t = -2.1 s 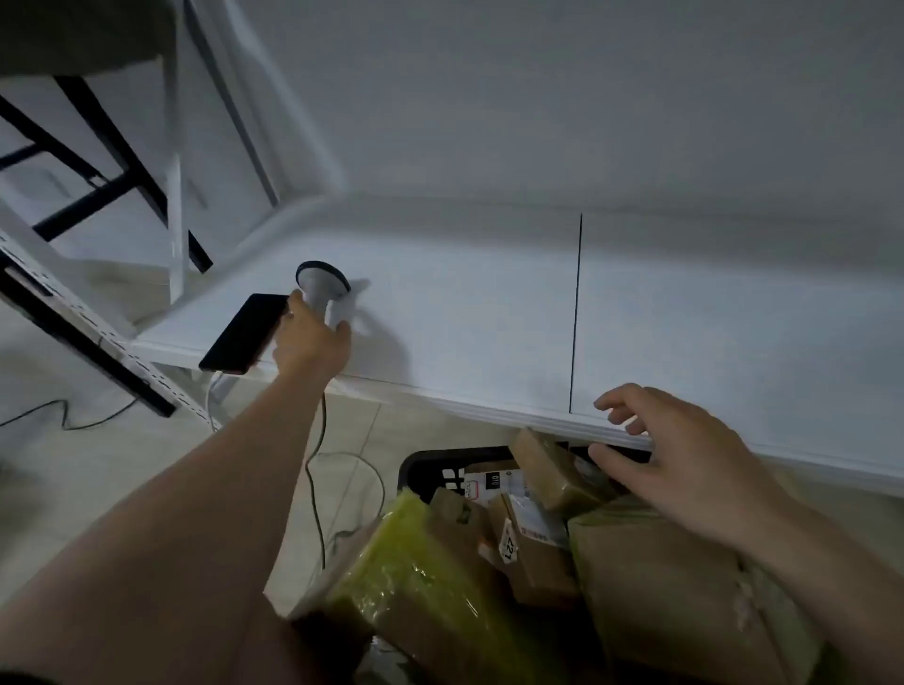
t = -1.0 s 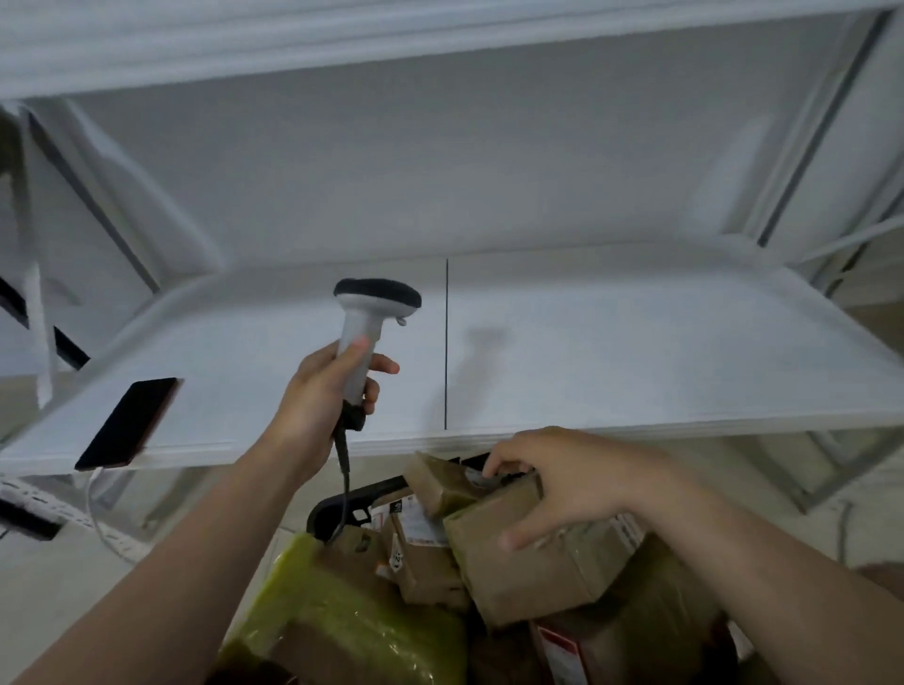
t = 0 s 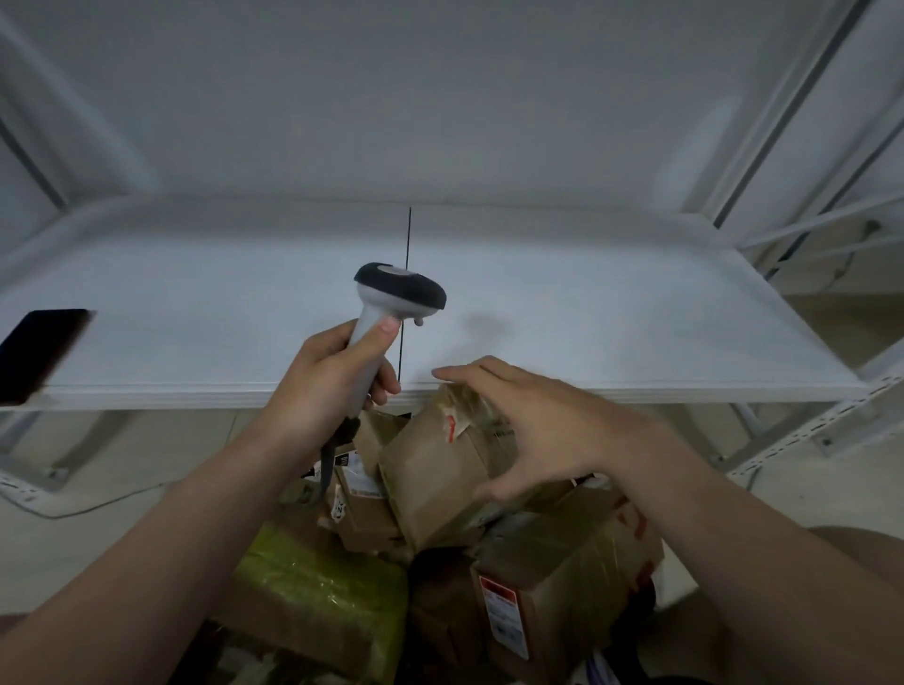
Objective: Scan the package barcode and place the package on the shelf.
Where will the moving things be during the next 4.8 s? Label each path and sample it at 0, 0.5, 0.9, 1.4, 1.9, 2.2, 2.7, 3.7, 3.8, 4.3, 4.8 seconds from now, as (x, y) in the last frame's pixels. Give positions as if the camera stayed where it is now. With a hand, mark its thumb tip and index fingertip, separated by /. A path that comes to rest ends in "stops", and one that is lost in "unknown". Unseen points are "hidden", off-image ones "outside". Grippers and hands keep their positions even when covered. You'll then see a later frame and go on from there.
gray and black barcode scanner: (387, 314) (359, 302) (343, 304) (379, 342) (378, 345) (376, 329) (404, 341) (389, 342) (384, 337) (376, 330) (377, 324)
yellow-taped box with printed tape and red tab: (459, 469) (481, 445) (517, 375) (494, 347) (480, 350) (499, 316) (495, 254) (489, 277) (500, 287) (491, 298) (486, 292)
left hand: (391, 317)/(399, 358) (371, 334)/(384, 312) (370, 349)/(371, 320) (409, 391)/(422, 358) (403, 394)/(424, 357) (404, 380)/(426, 347) (445, 361)/(445, 372) (431, 363)/(434, 367) (425, 360)/(434, 356) (414, 351)/(419, 348) (411, 344)/(416, 343)
right hand: (471, 498)/(433, 365) (518, 474)/(483, 359) (524, 327)/(558, 267) (541, 269)/(545, 304) (496, 367)/(523, 328) (512, 355)/(562, 291) (495, 309)/(560, 220) (485, 321)/(552, 255) (492, 307)/(554, 284) (484, 308)/(498, 326) (469, 384)/(459, 338)

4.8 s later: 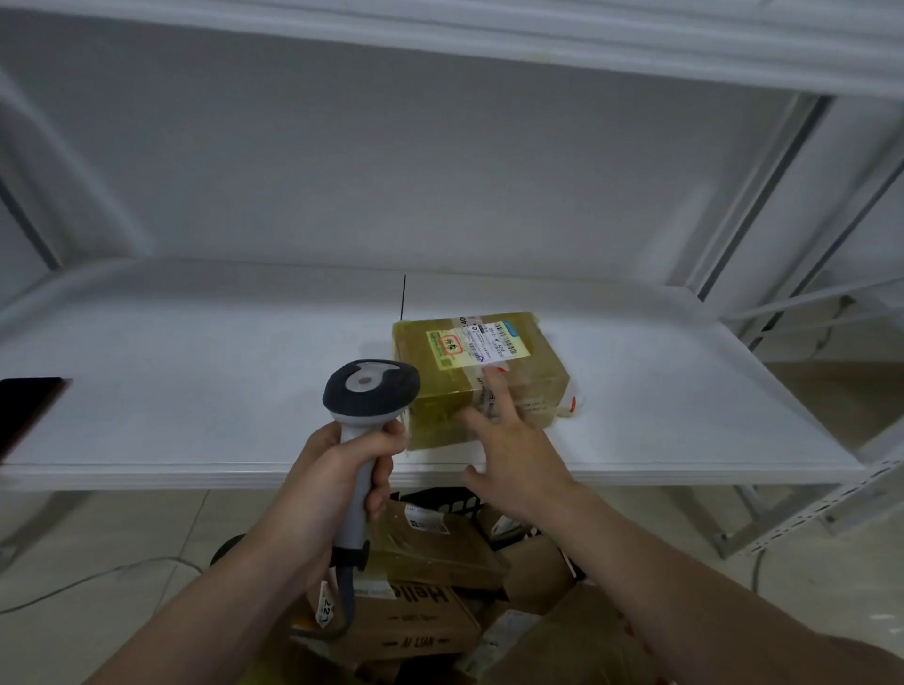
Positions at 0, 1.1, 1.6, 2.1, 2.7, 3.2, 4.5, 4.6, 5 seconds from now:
gray and black barcode scanner: (367, 419) (372, 372) (389, 394) (426, 485) (348, 443) (298, 455) (201, 330) (242, 335) (331, 370)
yellow-taped box with printed tape and red tab: (480, 374) (503, 269) stops
yellow-taped box with white and blue label: outside outside outside outside outside outside (434, 501) (462, 456) (471, 426)
left hand: (403, 443)/(408, 438) (404, 393)/(404, 386) (418, 411)/(419, 414) (461, 513)/(423, 535) (370, 476)/(341, 490) (297, 510)/(312, 501) (236, 361)/(265, 332) (276, 377)/(305, 346) (354, 408)/(382, 379)
right hand: (462, 470)/(452, 419) (480, 319)/(487, 274) (460, 379)/(463, 339) (472, 622)/(463, 571) outside/(313, 621) outside/(206, 603) (461, 438)/(475, 406) (493, 400)/(503, 406) (521, 375)/(512, 417)

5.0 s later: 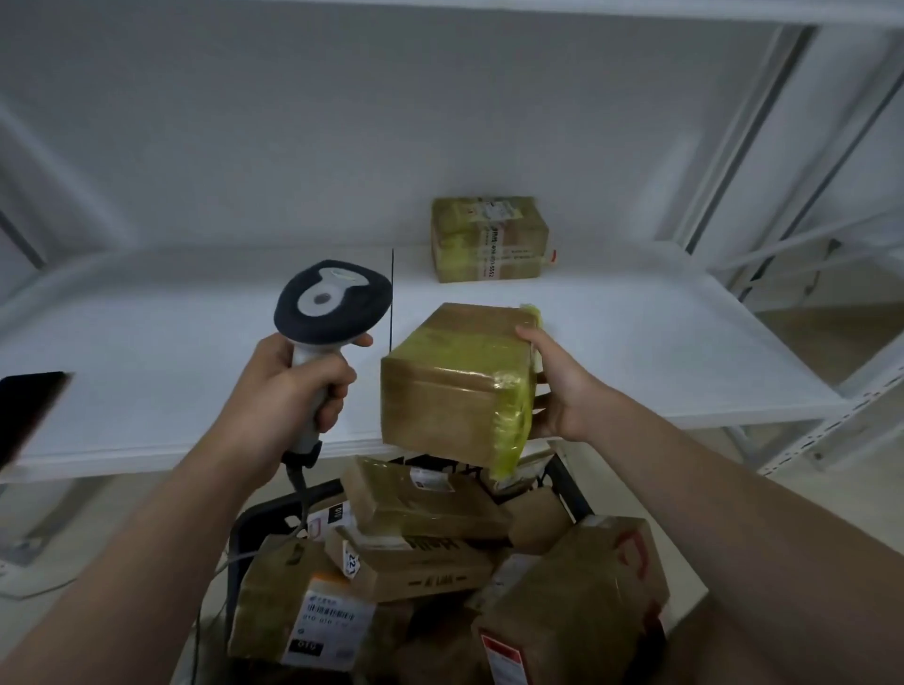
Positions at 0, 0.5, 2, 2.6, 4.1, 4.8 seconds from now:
gray and black barcode scanner: (323, 336) (334, 355) (374, 368) (375, 376) (366, 396) (371, 394)
yellow-taped box with white and blue label: (463, 384) (492, 331) (489, 302) (464, 305) (475, 281) (474, 285)
left hand: (348, 371)/(373, 343) (356, 390)/(388, 357) (398, 400)/(390, 404) (398, 405)/(390, 410) (396, 427)/(394, 424) (401, 425)/(408, 418)
right hand: (510, 333)/(504, 376) (540, 311)/(532, 358) (511, 370)/(537, 304) (483, 394)/(507, 328) (477, 361)/(521, 324) (476, 366)/(520, 328)

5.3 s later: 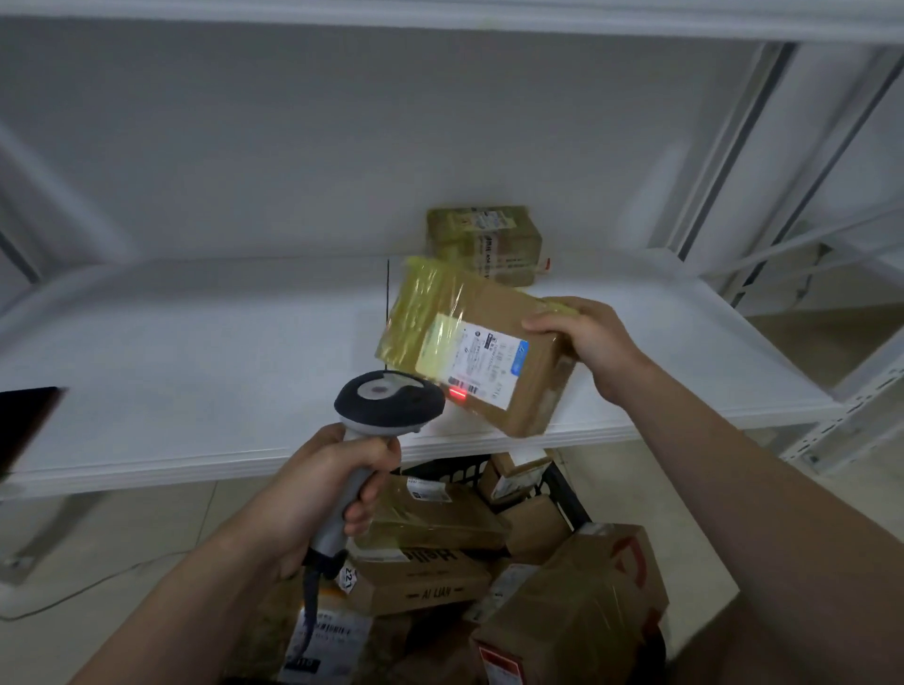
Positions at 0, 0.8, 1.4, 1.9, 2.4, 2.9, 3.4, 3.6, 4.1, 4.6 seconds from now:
gray and black barcode scanner: (379, 431) (396, 449) (398, 449) (399, 450) (398, 449) stops
left hand: (401, 466)/(386, 479) (419, 495)/(422, 482) (422, 491)/(429, 482) (422, 491)/(429, 479) (421, 487)/(430, 476) (421, 489)/(429, 479) (422, 488)/(433, 475) (420, 490)/(428, 477) (415, 487)/(418, 477) (416, 479)/(433, 467)

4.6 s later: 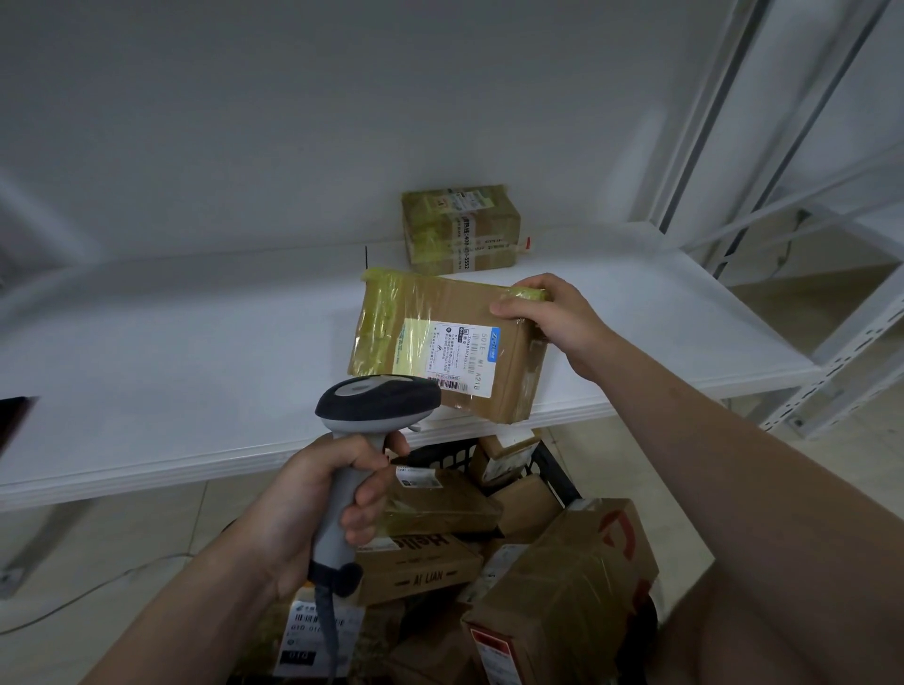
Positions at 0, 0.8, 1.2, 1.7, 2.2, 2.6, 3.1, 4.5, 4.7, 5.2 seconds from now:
gray and black barcode scanner: (367, 435) (337, 395) (301, 374) (266, 350) (263, 322) (267, 305) (262, 323) (217, 450) (158, 468) (109, 412)
yellow-taped box with white and blue label: (449, 345) (433, 346) (392, 317) (359, 298) (325, 262) (341, 242) stops
small taped box with 010 label: (314, 634) (314, 634) (314, 634) (314, 634) (314, 634) (314, 634) (314, 634) (326, 595) (332, 595) (307, 521)
left hand: (391, 467)/(411, 454) (361, 421)/(383, 409) (327, 397)/(350, 386) (291, 370)/(316, 358) (287, 341)/(313, 326) (284, 323)/(313, 317) (283, 346)/(310, 336) (209, 502)/(249, 483) (151, 522)/(195, 501) (113, 465)/(180, 424)
right hand: (490, 305)/(509, 293) (447, 372)/(479, 321) (424, 363)/(406, 313) (389, 385)/(368, 327) (363, 337)/(349, 307) (375, 297)/(344, 255) (371, 307)/(349, 260) (248, 652)/(240, 590) (242, 647)/(234, 556) (215, 528)/(273, 446)

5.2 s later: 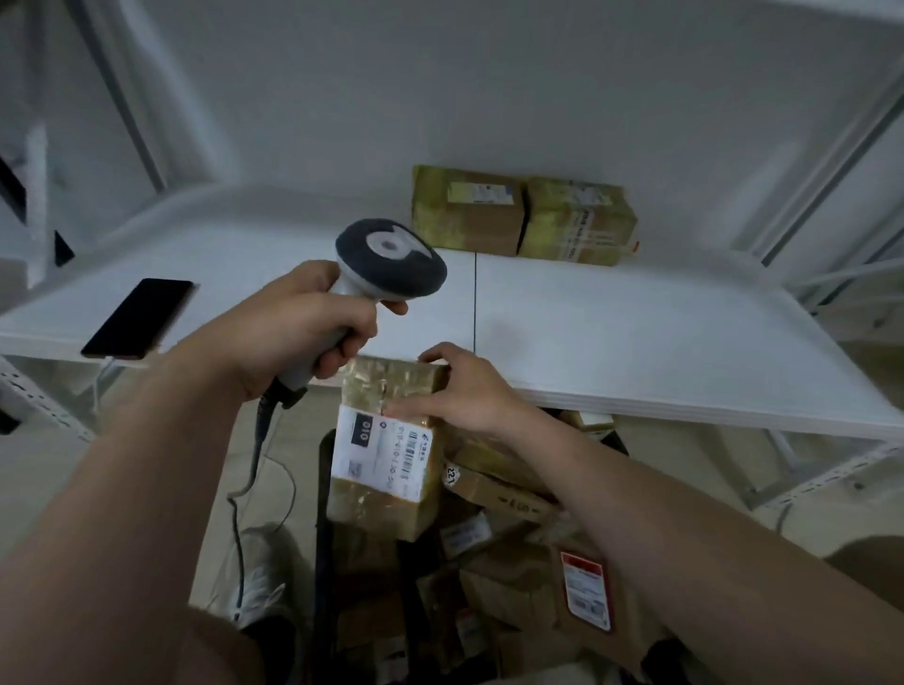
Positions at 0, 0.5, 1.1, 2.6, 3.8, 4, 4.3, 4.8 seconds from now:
gray and black barcode scanner: (370, 287) (440, 300) (505, 322) (534, 341) (514, 341) (514, 340) (514, 343) (508, 345)
small taped box with 010 label: (387, 448) (546, 320) (552, 278) (560, 282) (558, 286) (560, 287) (562, 287) (525, 293)
left hand: (373, 326)/(405, 312) (458, 332)/(477, 321) (537, 348)/(533, 347) (568, 376)/(556, 378) (554, 363)/(529, 371) (552, 364)/(529, 374) (553, 366)/(530, 374) (547, 358)/(533, 367)
right hand: (382, 410)/(417, 362) (596, 325)/(595, 330) (605, 293)/(620, 290) (625, 304)/(640, 290) (617, 309)/(639, 294) (619, 309)/(640, 294) (621, 309)/(642, 294) (592, 327)/(617, 300)

